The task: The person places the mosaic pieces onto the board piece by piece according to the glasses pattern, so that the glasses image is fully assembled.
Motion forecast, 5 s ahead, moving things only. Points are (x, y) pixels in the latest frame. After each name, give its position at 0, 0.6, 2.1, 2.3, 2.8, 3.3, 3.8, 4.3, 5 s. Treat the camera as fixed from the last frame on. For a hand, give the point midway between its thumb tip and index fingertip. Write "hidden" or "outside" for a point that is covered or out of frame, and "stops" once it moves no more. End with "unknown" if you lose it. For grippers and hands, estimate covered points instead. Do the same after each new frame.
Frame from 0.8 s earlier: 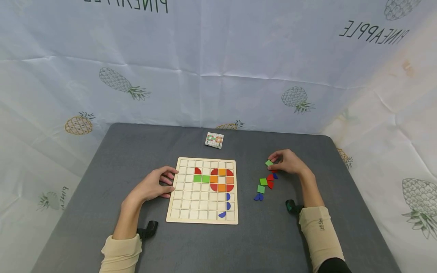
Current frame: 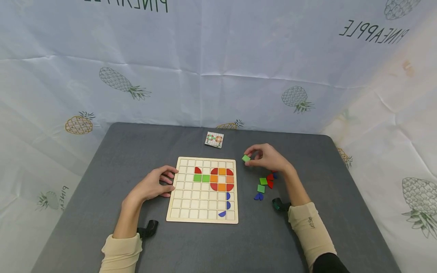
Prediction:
light green square tile: (247, 159) (211, 161) (190, 170) stops
right hand: (246, 162) (209, 164) (193, 173) (195, 172) (220, 169) (256, 174) (272, 179) (272, 179) (269, 177)

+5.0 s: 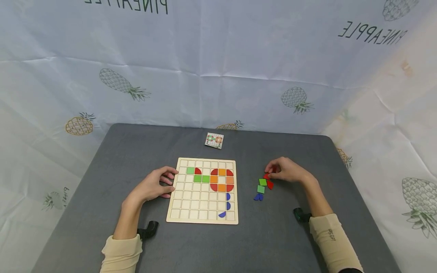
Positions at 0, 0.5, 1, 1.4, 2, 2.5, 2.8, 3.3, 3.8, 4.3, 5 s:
red quarter-circle tile: (267, 177) (268, 176) (266, 175) (254, 168) (213, 164) (186, 170) (183, 169) stops
right hand: (269, 177) (270, 180) (267, 178) (254, 172) (212, 168) (185, 172) (181, 173) (181, 173) (192, 169) (196, 169) (241, 173)

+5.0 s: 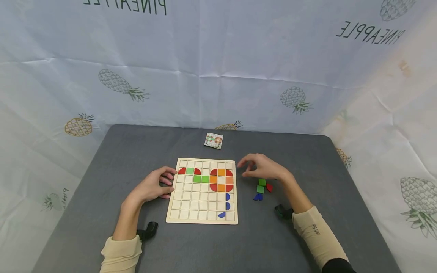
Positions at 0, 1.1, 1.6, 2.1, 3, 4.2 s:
bright green square tile: (262, 182) (261, 178) (260, 177) (242, 174) (186, 178) (181, 178)
right hand: (241, 173) (261, 182) (261, 181) (241, 177) (184, 182) (193, 177)

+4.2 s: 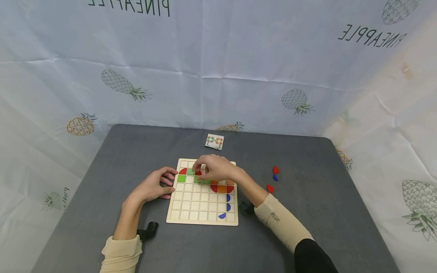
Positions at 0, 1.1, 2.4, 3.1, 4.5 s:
red quarter-circle tile: (270, 189) (270, 189) (267, 187) (227, 178) (181, 186)
right hand: (194, 178) (263, 188) (267, 192) (225, 182) (177, 191)

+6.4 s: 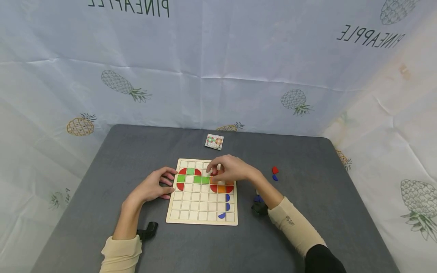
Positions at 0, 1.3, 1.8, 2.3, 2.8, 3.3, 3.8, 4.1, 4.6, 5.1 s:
light green square tile: hidden (259, 191) (260, 189) (241, 180) (208, 181) (191, 185) stops
right hand: (209, 179) (260, 195) (260, 193) (240, 184) (207, 184) (189, 190) (185, 190) (186, 191) (203, 180) (246, 170)

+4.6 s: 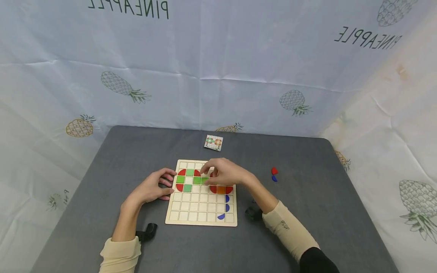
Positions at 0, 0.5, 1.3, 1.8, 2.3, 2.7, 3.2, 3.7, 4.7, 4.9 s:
red quarter-circle tile: (274, 171) (275, 171) (275, 171) (274, 168) (273, 168) (274, 167) (260, 166) (237, 168) (201, 182) (197, 185)
right hand: (202, 181) (245, 171) (275, 172) (275, 170) (274, 171) (274, 171) (260, 170) (236, 173) (199, 186) (195, 190)

